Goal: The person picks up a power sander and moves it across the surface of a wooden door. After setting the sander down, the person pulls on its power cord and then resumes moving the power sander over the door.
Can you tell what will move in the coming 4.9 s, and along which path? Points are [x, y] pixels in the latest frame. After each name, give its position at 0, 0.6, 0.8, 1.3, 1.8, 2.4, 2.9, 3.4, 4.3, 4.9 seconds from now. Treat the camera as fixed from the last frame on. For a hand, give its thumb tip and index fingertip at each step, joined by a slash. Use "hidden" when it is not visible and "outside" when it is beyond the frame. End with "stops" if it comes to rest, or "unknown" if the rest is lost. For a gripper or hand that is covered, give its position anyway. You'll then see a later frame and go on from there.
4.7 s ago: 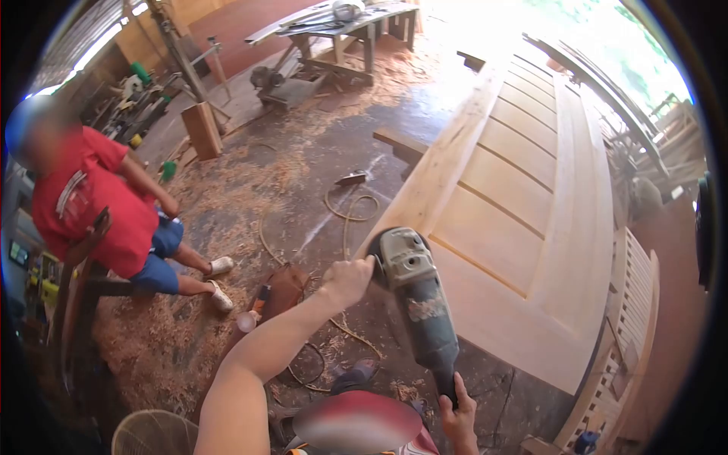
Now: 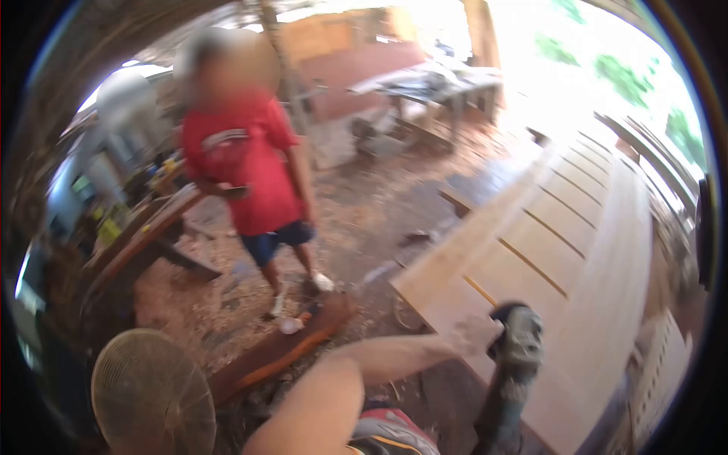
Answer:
gray power disc sander: [512, 370] [542, 383] [548, 383] [562, 355] [582, 336] [603, 334] stops
black power cord: hidden hidden hidden hidden [566, 449] [584, 451] outside outside [531, 443] [508, 419]
left hand: [492, 335]/[490, 333] [550, 344]/[552, 339] [567, 346]/[567, 340] [591, 309]/[593, 304] [615, 322]/[616, 317] outside outside outside [466, 409]/[470, 406] [386, 318]/[388, 322]
right hand: outside/[477, 452] outside/[510, 454] outside/[517, 454] [542, 425]/[544, 420] [584, 400]/[579, 398] [613, 387]/[600, 391] [608, 394]/[606, 393] [587, 438]/[592, 427] outside [575, 449]/[572, 443]

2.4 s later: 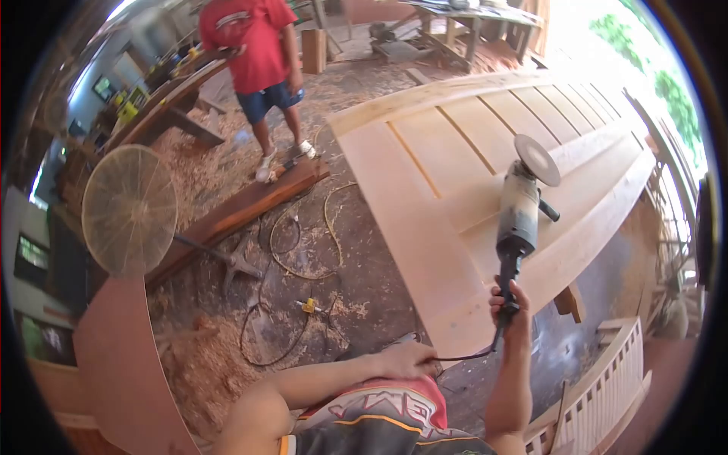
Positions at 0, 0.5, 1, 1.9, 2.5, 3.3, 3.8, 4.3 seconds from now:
black power cord: [461, 357] [373, 346] [373, 399] [385, 282] [366, 236] [310, 160] [308, 188] [402, 438]
left hand: [430, 368]/[428, 362] [286, 336]/[283, 331] [317, 363]/[318, 359] [341, 222]/[346, 221] [312, 141]/[312, 144] [281, 94]/[286, 92] [265, 93]/[273, 94] [328, 273]/[336, 280]
right hand: [515, 281]/[499, 279] [517, 302]/[516, 304] [464, 331]/[473, 319] [428, 357]/[427, 352] [417, 303]/[416, 293] [407, 322]/[410, 316] [393, 335]/[397, 331] outside

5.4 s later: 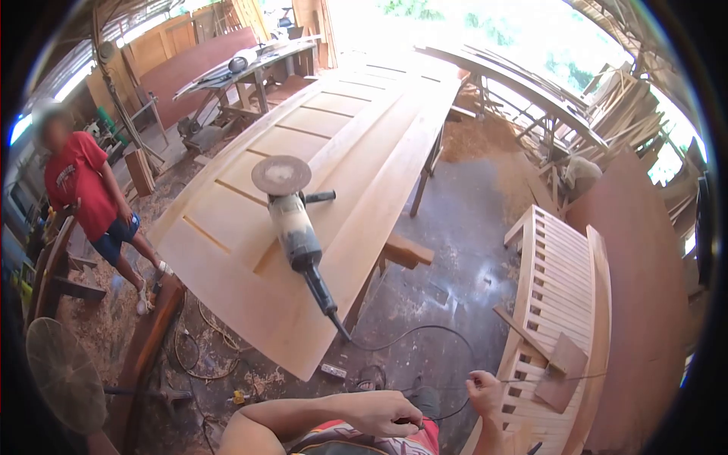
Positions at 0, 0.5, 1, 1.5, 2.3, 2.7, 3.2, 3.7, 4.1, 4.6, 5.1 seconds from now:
black power cord: [455, 333] [447, 297] [455, 269] [459, 247] [469, 225] [481, 162] [360, 373] stops
left hand: [415, 428]/[413, 428] [488, 320]/[485, 322] unknown
right hand: [469, 382]/[472, 375] [472, 322]/[470, 310] unknown

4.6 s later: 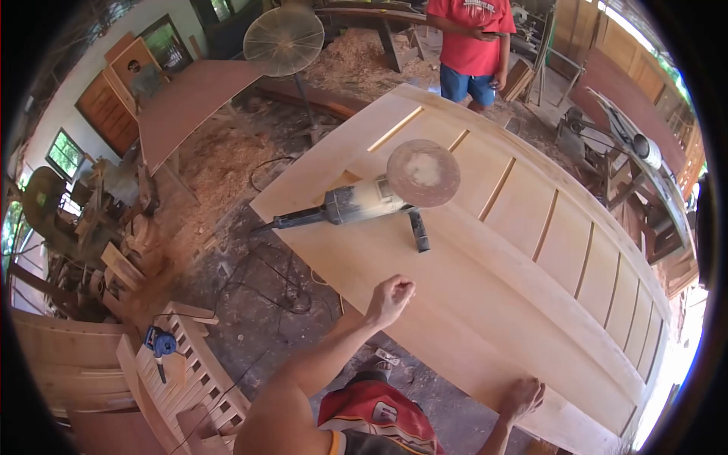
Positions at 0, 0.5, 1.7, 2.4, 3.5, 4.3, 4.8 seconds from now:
left hand: [410, 286]/[409, 288] [448, 445]/[444, 441] unknown

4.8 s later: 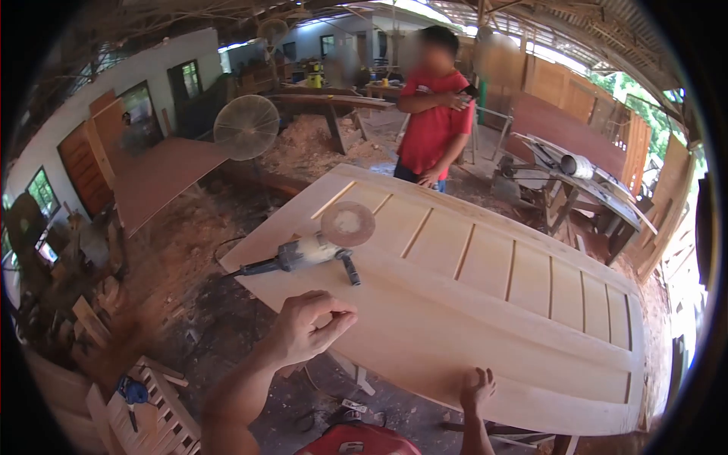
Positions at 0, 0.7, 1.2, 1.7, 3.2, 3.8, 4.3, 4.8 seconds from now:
left hand: [354, 319]/[352, 312] outside outside unknown
right hand: [469, 374]/[479, 370] [631, 363]/[624, 438] unknown

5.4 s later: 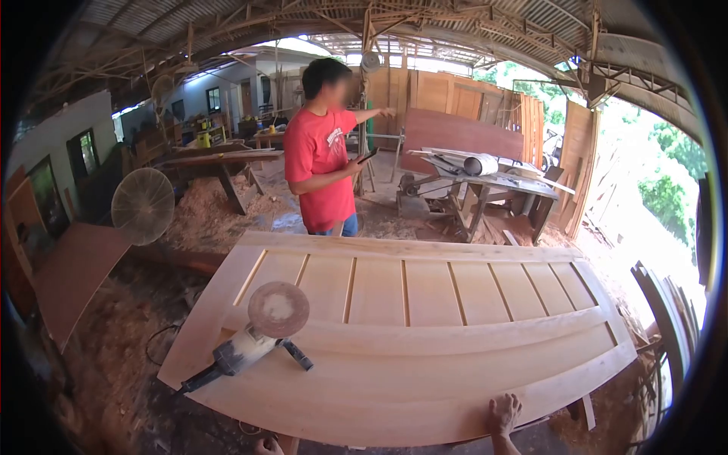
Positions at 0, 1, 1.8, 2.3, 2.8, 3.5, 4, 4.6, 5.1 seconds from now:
gray power disc sander: [243, 349] [243, 349] [243, 349] [243, 350] [239, 346] [310, 432] outside outside [549, 449]

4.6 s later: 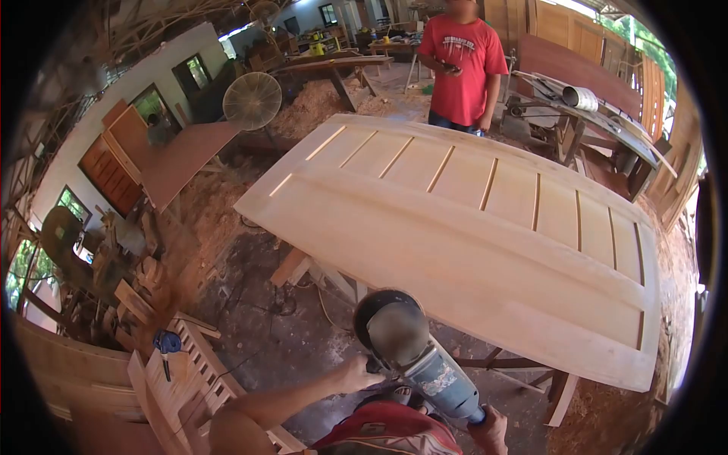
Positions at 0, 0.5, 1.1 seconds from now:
gray power disc sander: [427, 364] [468, 371] [585, 381]
left hand: [385, 377]/[381, 367] [419, 366]/[422, 356] [564, 372]/[557, 363]
right hand: [470, 420]/[479, 413] [486, 446]/[501, 437] outside/[578, 450]

